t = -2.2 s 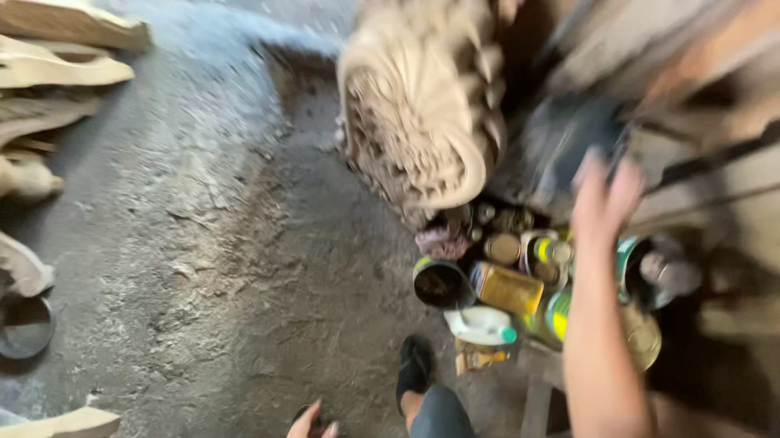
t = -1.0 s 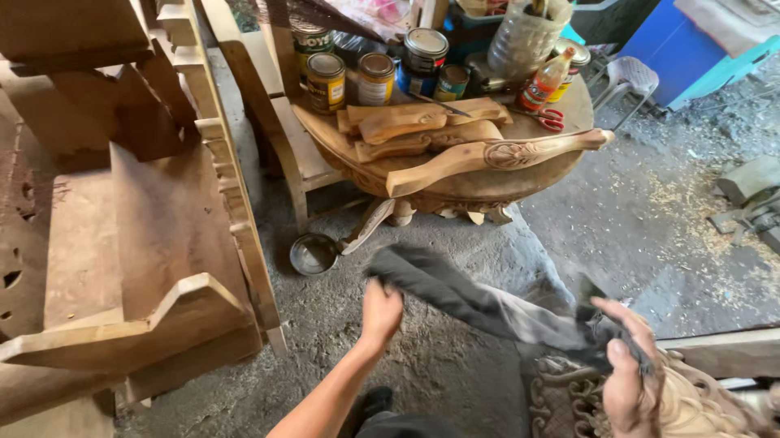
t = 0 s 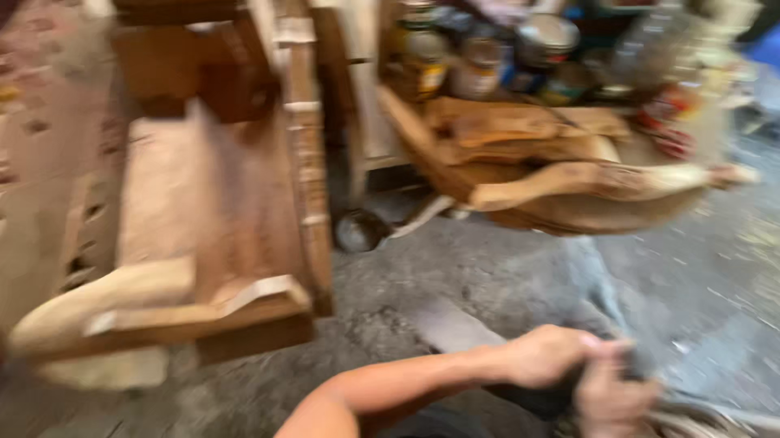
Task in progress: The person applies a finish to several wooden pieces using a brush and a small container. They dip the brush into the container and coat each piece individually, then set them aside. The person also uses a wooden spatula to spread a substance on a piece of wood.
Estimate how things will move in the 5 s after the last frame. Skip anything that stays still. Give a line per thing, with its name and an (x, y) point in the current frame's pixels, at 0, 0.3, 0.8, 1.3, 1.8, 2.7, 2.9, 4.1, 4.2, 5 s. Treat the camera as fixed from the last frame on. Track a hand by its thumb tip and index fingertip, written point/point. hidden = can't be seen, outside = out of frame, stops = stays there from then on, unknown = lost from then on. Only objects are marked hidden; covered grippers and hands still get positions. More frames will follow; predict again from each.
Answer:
dark grey cloth rag: (530, 371) (574, 353) (536, 351) (537, 353) (575, 365) outside outside outside outside hidden
left hand: (579, 342)/(592, 343) (570, 305)/(587, 312) (548, 324)/(546, 306) (538, 333)/(546, 331) (540, 337)/(569, 343) outside outside outside/(649, 426) outside/(644, 411) (642, 242)/(641, 217)
right hand: (612, 326)/(617, 355) (589, 367)/(610, 339) (583, 318)/(598, 313) (557, 305)/(547, 287) (593, 374)/(599, 356) outside outside outside outside (695, 241)/(701, 236)

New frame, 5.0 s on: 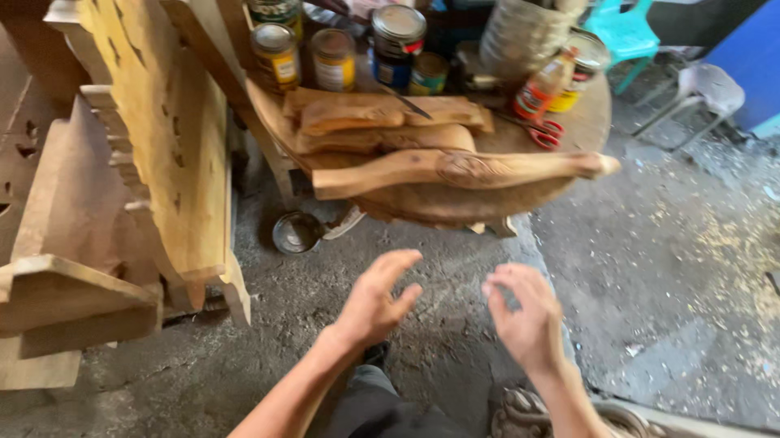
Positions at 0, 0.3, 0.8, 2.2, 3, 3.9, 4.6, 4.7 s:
round wooden mixing paddle: hidden hidden hidden (377, 9) (408, 212) (404, 196) stops
thin wooden spatula stick: (405, 101) (405, 101) (432, 163) (474, 225) (463, 228) (443, 210) (438, 216) (449, 201)
left hand: (417, 290)/(417, 256) (363, 189)/(352, 156) (375, 93)/(351, 66) (384, 54)/(376, 36) (397, 273)/(390, 280) (391, 258)/(381, 276) stops
right hand: (488, 288)/(493, 281) (449, 153)/(456, 150) (424, 147)/(429, 146) (497, 214)/(495, 207) (467, 224)/(459, 212) (441, 220)/(430, 207) (439, 213)/(427, 202) (443, 209)/(432, 196)

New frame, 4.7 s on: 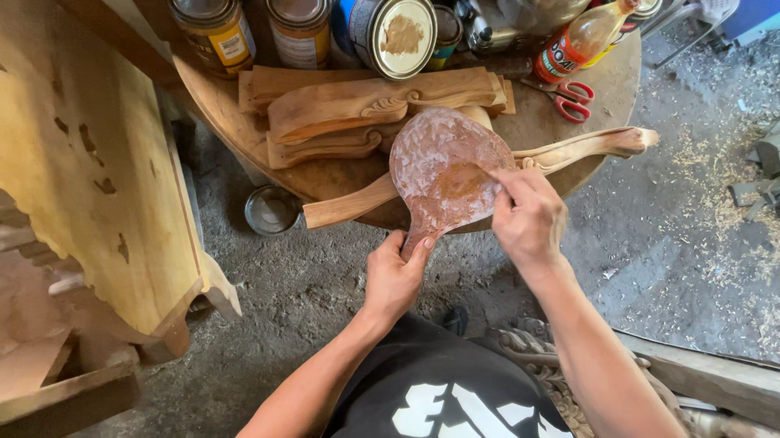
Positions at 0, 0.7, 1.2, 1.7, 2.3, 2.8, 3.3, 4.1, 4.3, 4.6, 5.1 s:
round wooden mixing paddle: (448, 173) (451, 171) (457, 170) (446, 167) (431, 179) (209, 265) outside outside outside outside outside
thin wooden spatula stick: (485, 172) (467, 171) (423, 186) (489, 168) (467, 209) (349, 213) (191, 312) outside outside outside outside
left hand: (429, 239)/(414, 256) (431, 238)/(418, 250) (434, 238)/(420, 245) (424, 236)/(410, 249) (419, 254)/(404, 257) (273, 371)/(259, 364) outside outside outside outside outside
right hand: (498, 192)/(487, 176) (479, 194)/(467, 182) (452, 201)/(436, 185) (510, 193)/(500, 176) (485, 218)/(481, 205) (384, 221)/(369, 210) (228, 288)/(206, 295) outside outside outside outside

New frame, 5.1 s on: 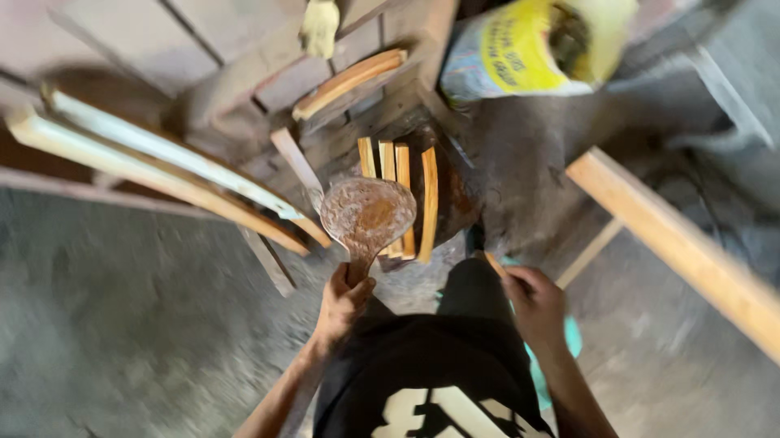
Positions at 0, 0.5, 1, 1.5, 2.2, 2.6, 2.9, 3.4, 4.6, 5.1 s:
round wooden mixing paddle: (367, 217) (416, 157) (440, 154) (437, 139) (453, 149) (490, 135) (501, 155) (499, 175) (444, 204) (444, 204)
thin wooden spatula stick: (496, 265) (452, 178) (475, 168) (470, 129) (478, 133) (517, 138) hidden hidden (426, 172) (418, 164)
small teal plastic chair: (555, 347) (555, 347) (453, 268) (435, 280) stops
curved wooden slat with dark streak: (429, 203) (429, 203) (429, 203) (429, 203) (409, 209) (409, 206) (417, 197) (416, 185) (406, 190) (407, 190)
left hand: (372, 278)/(365, 276) (442, 206)/(433, 196) (452, 279)/(437, 273) (411, 236)/(392, 224) (415, 236)/(405, 233) (418, 237)/(415, 232) (412, 232)/(397, 231) (413, 215)/(400, 214) (419, 214)/(405, 206) (421, 214)/(405, 206)
right hand: (502, 280)/(501, 272) (439, 191)/(440, 190) (458, 180)/(459, 183) (455, 144)/(456, 142) (464, 144)/(466, 145) (502, 145)/(503, 144) (502, 165)/(506, 159) (497, 184)/(499, 186) (433, 175)/(428, 171) (429, 170)/(420, 165)

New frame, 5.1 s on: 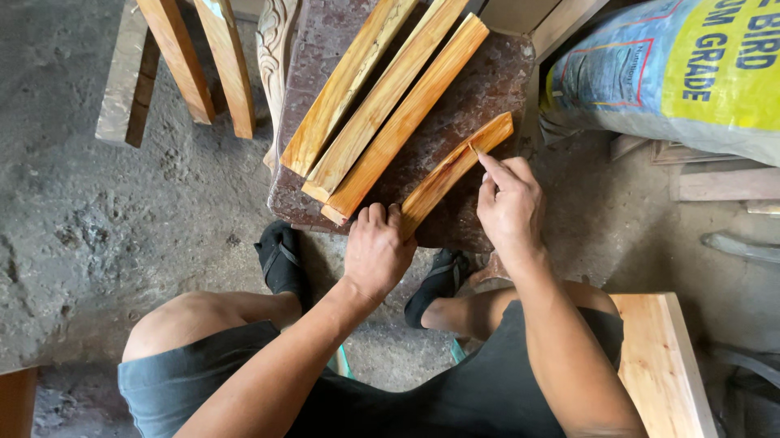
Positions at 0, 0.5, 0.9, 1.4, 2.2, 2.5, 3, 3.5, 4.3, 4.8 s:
thin wooden spatula stick: (477, 152) (487, 150) (475, 144) (473, 147) (470, 149) (465, 152) (468, 150) (464, 171) (461, 170) (463, 160)
curved wooden slat with dark streak: (452, 169) (453, 166) (453, 164) (450, 165) (451, 166) (451, 166) (449, 163) (412, 200) (407, 202) (406, 199)
orange-toned wooden slat: (407, 118) (407, 118) (407, 118) (407, 118) (407, 118) (407, 118) (407, 118) (399, 122) (381, 131) (381, 131)
pale wooden slat: (386, 95) (386, 95) (386, 95) (386, 95) (386, 95) (386, 95) (386, 95) (363, 114) (344, 126) (344, 126)
yellowish wooden slat with grey streak: (351, 77) (351, 77) (351, 77) (351, 77) (351, 77) (351, 77) (351, 77) (316, 105) (297, 117) (297, 117)
left hand: (409, 238)/(394, 205) (409, 238)/(394, 205) (409, 237)/(395, 203) (409, 236)/(394, 207) (412, 239)/(395, 208) (411, 238)/(395, 209) (409, 238)/(394, 211) (379, 230)/(375, 203) (377, 231)/(375, 205) (379, 233)/(375, 214)
right hand: (486, 177)/(480, 156) (504, 171)/(490, 151) (491, 173)/(477, 152) (494, 169)/(478, 147) (490, 168)/(473, 150) (480, 171)/(466, 155) (494, 170)/(476, 152) (493, 179)/(471, 168) (491, 182)/(468, 169) (484, 181)/(467, 160)

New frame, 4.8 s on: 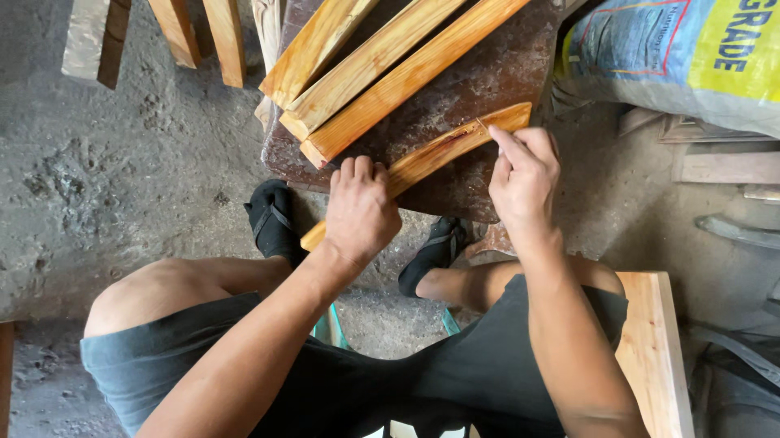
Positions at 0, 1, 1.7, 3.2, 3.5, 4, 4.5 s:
thin wooden spatula stick: (484, 125) (467, 137) (484, 118) (459, 122) (464, 136) (458, 149) (466, 143)
right hand: (503, 150)/(488, 125) (493, 156)/(475, 136) (499, 144)/(486, 119) (484, 136)/(466, 123) (479, 160)/(466, 137) (475, 163)/(460, 140) (481, 159)/(458, 145)

